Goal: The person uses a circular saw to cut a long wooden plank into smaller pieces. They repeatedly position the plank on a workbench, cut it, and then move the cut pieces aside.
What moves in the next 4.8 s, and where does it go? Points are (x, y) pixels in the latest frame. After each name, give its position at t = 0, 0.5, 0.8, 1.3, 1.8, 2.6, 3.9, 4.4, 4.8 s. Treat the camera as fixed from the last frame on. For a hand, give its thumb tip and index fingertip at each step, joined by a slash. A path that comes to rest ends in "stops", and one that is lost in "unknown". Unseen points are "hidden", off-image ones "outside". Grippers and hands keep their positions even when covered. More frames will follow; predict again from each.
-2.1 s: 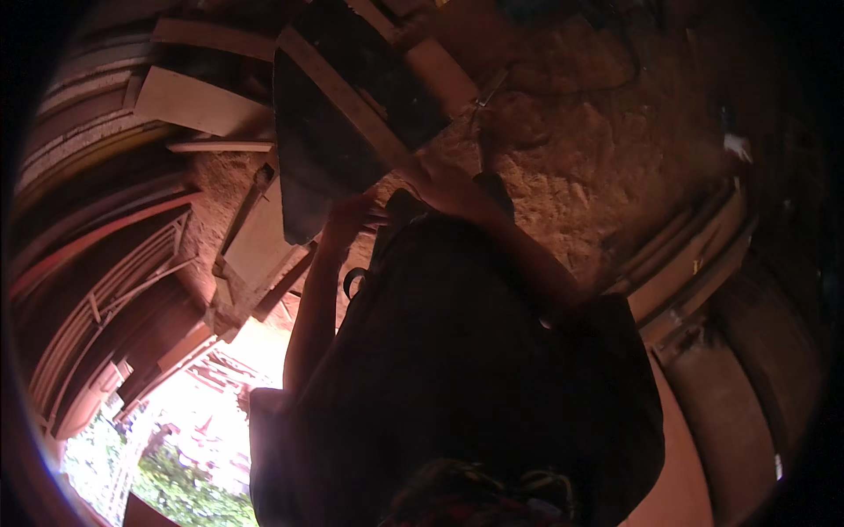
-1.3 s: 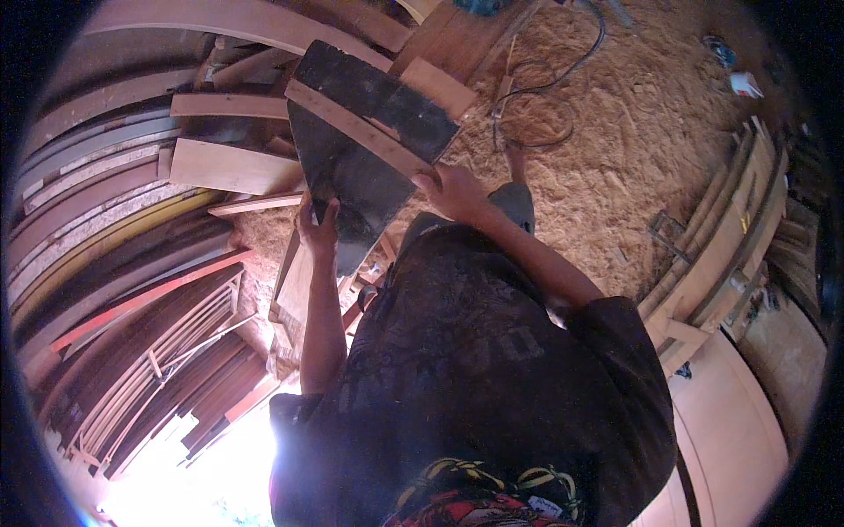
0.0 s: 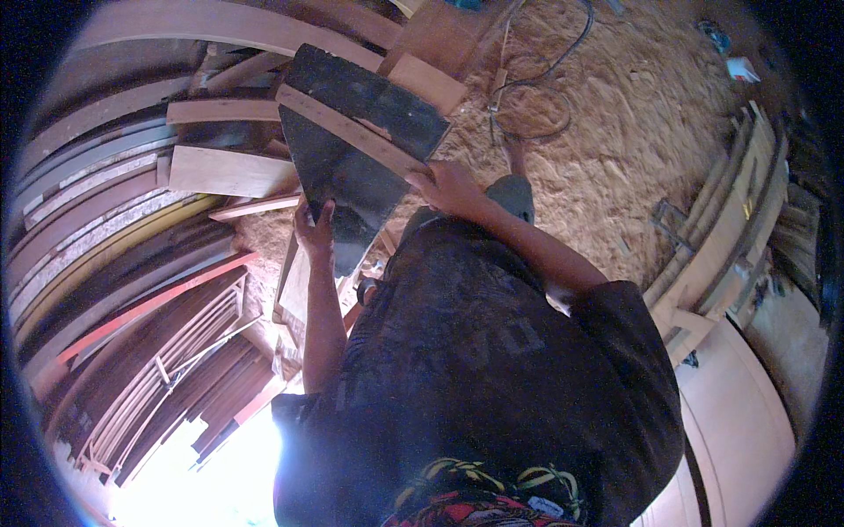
black triangular saw guide with wooden strip: (351, 145) (351, 145) (352, 144) (349, 143) (348, 144) (353, 143) (365, 143) (372, 149) (374, 143)
teal circular saw: (464, 4) (464, 4) (464, 4) (464, 4) (464, 4) (464, 4) outside outside (534, 83)
left hand: (330, 203)/(313, 196) (330, 202)/(313, 195) (332, 201)/(312, 191) (329, 200)/(312, 190) (327, 200)/(312, 190) (331, 199)/(315, 188) (409, 202)/(342, 164) (404, 203)/(339, 164) (406, 189)/(342, 154)
right hand: (408, 178)/(427, 184) (403, 179)/(420, 179) (406, 176)/(424, 176) (404, 177)/(423, 178) (402, 175)/(422, 178) (404, 175)/(422, 179) outside outside (551, 86)/(544, 68)

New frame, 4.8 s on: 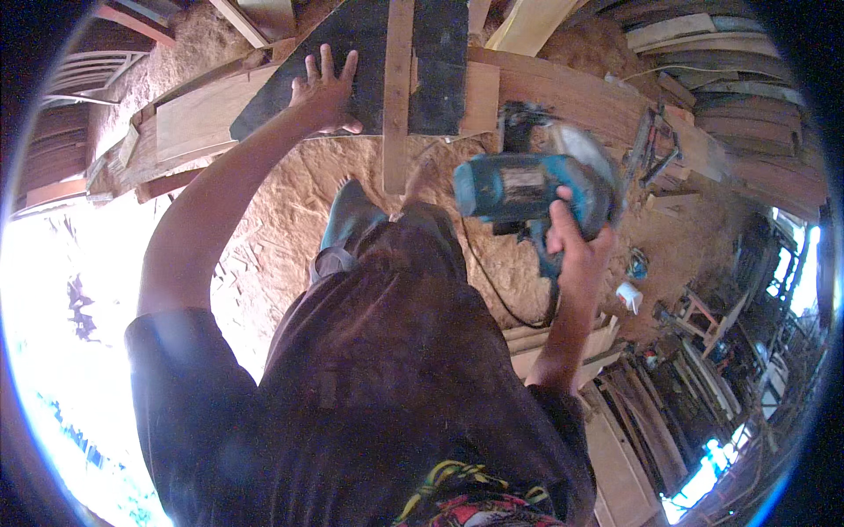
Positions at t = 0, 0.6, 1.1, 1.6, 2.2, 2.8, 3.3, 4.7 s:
black triangular saw guide with wooden strip: (382, 72) (381, 64) (375, 46) (361, 26) (359, 24) (364, 40) (369, 54) (371, 53)
teal circular saw: (547, 188) (432, 180) (416, 161) (401, 142) (403, 132) (511, 267) (494, 276) (459, 228)
left hand: (355, 127)/(354, 50) (355, 129)/(352, 51) (337, 127)/(339, 51) (312, 101)/(322, 54) (302, 103)/(319, 58) unknown
right hand: (556, 203)/(564, 190) (399, 199)/(418, 182) (376, 183)/(392, 164) (359, 159)/(380, 138) (369, 147)/(389, 136) (504, 275)/(518, 267) (492, 280)/(502, 274) (443, 245)/(462, 233)

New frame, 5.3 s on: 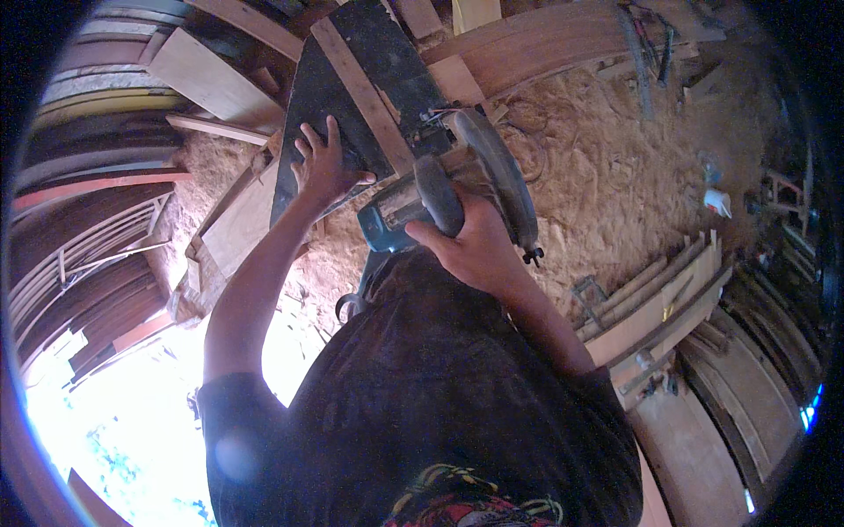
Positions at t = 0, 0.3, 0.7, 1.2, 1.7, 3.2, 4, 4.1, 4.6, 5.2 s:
black triangular saw guide with wooden strip: (352, 103) (350, 99) (345, 93) (342, 86) (333, 88) (359, 113) (353, 115) (358, 111) (352, 103) (356, 100)
teal circular saw: (448, 187) (440, 159) (425, 120) (417, 88) (401, 62) outside (615, 58) stops
small rectangular wood offcut: hidden hidden hidden hidden hidden (459, 89) (459, 89) (461, 89) (510, 176) hidden
left hand: (373, 180)/(328, 116) (367, 182)/(328, 120) (353, 169)/(329, 126) (359, 189)/(332, 133) (354, 188)/(330, 144) (369, 192)/(330, 125) (371, 189)/(329, 123) (373, 186)/(332, 119) (366, 179)/(322, 115) (355, 169)/(314, 117)
right hand: (414, 227)/(427, 204) (406, 213)/(416, 187) (385, 182)/(393, 153) (367, 157)/(373, 131) (347, 131)/(355, 109) (553, 17)/(575, 18) (475, 84)/(499, 57) (463, 109)/(488, 88) (514, 189)/(519, 183) (396, 163)/(395, 170)

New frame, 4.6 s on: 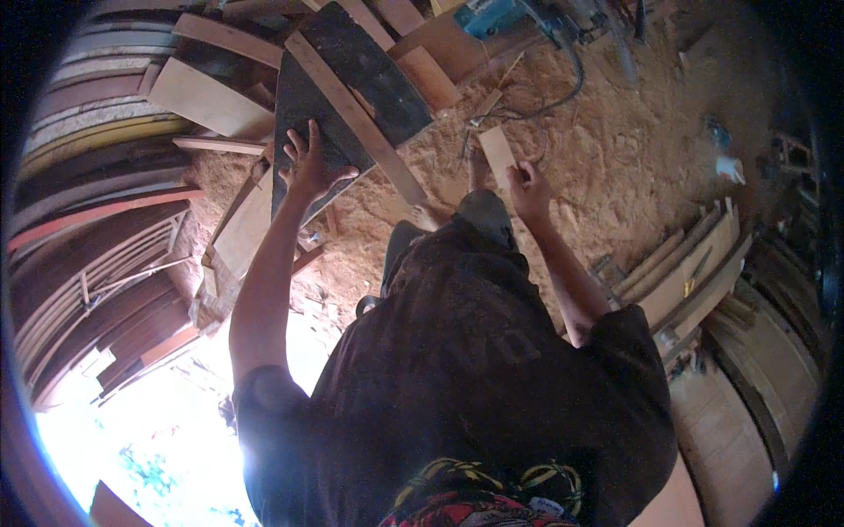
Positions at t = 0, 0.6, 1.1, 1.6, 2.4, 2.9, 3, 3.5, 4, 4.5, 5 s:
black triangular saw guide with wooden strip: (336, 105) (338, 102) (363, 100) (767, 168) (754, 117) (751, 68) (753, 56) (688, 42) (440, 55) (350, 106) (349, 97)
stacked pair of long wooden planks: (245, 224) (245, 224) (245, 224) (315, 156) (299, 155) (303, 140) (302, 141) (323, 128) (281, 185) (269, 195) (273, 218)
left hand: (359, 175)/(311, 121) (347, 167)/(304, 123) (267, 206)/(246, 199) (352, 177)/(322, 115) (311, 165)/(309, 129) (298, 150)/(281, 137) (292, 154)/(268, 144) (296, 127)/(281, 129) (301, 121)/(299, 116) (285, 124)/(288, 122) (292, 128)/(288, 119)
right hand: (504, 168)/(510, 162) (382, 156)/(384, 162) (428, 171)/(438, 164) (725, 232)/(716, 236) (720, 191)/(714, 194) (748, 173)/(735, 161) (752, 156)/(737, 145) (724, 134)/(698, 135) (495, 133)/(490, 147) (390, 152)/(399, 171) (383, 144)/(388, 165)

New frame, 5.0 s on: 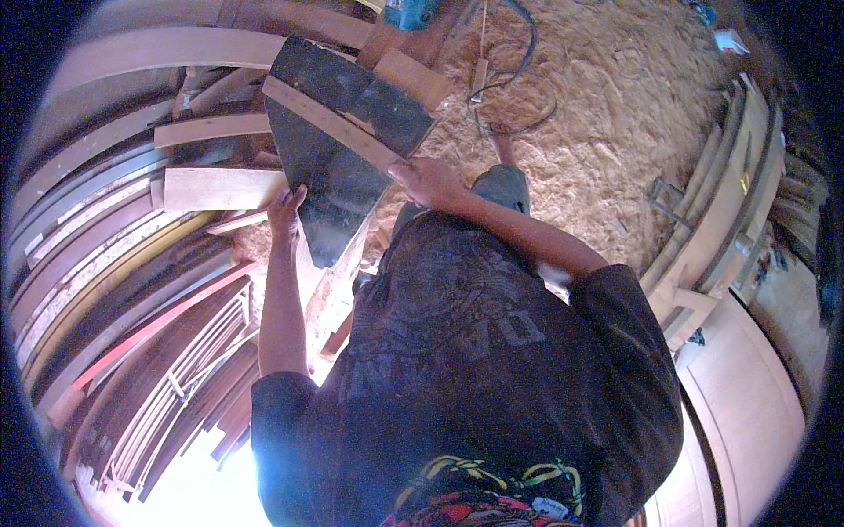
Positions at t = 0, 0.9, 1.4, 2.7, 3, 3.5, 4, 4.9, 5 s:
right hand: (390, 169)/(405, 183) (385, 176)/(406, 186) (392, 168)/(409, 184) (385, 170)/(398, 175) (386, 168)/(398, 174) (392, 168)/(404, 174) (398, 174)/(414, 179) (407, 175)/(413, 179) (407, 178)/(411, 178)

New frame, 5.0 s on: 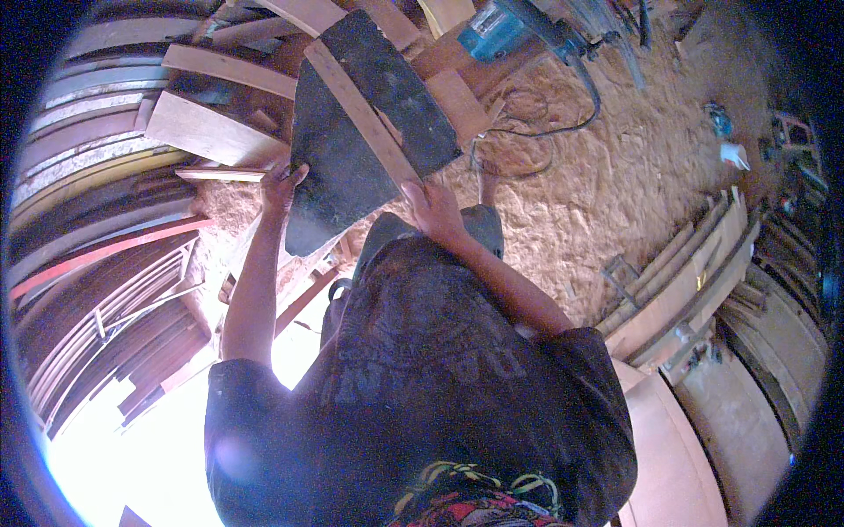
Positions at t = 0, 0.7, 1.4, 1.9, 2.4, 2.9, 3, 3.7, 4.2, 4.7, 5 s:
black triangular saw guide with wooden strip: (357, 126) (360, 127) (364, 132) (365, 137) (378, 131) (376, 131) (376, 129) (372, 122) (368, 122) (360, 116) (350, 115)
teal circular saw: (531, 25) (531, 25) (531, 25) (524, 8) (506, 186) (441, 219) (432, 215) (402, 184) (387, 165) (367, 149) (357, 132)
left hand: (306, 165)/(301, 151) (336, 168)/(309, 135) (388, 195)/(339, 132) (388, 195)/(340, 133) (396, 180)/(349, 120) (401, 177)/(351, 119) (402, 176)/(351, 119) (386, 176)/(359, 125) (380, 169)/(358, 126) (392, 175)/(361, 129) (405, 189)/(360, 136)
right hand: (408, 192)/(409, 193) (403, 185)/(404, 185) (542, 52)/(576, 28) (509, 16)/(524, 8) (533, 193)/(537, 173) (452, 229)/(459, 211) (445, 229)/(457, 221) (423, 201)/(439, 190) (409, 183)/(425, 168) (386, 159)/(404, 143) (370, 135)/(386, 122)

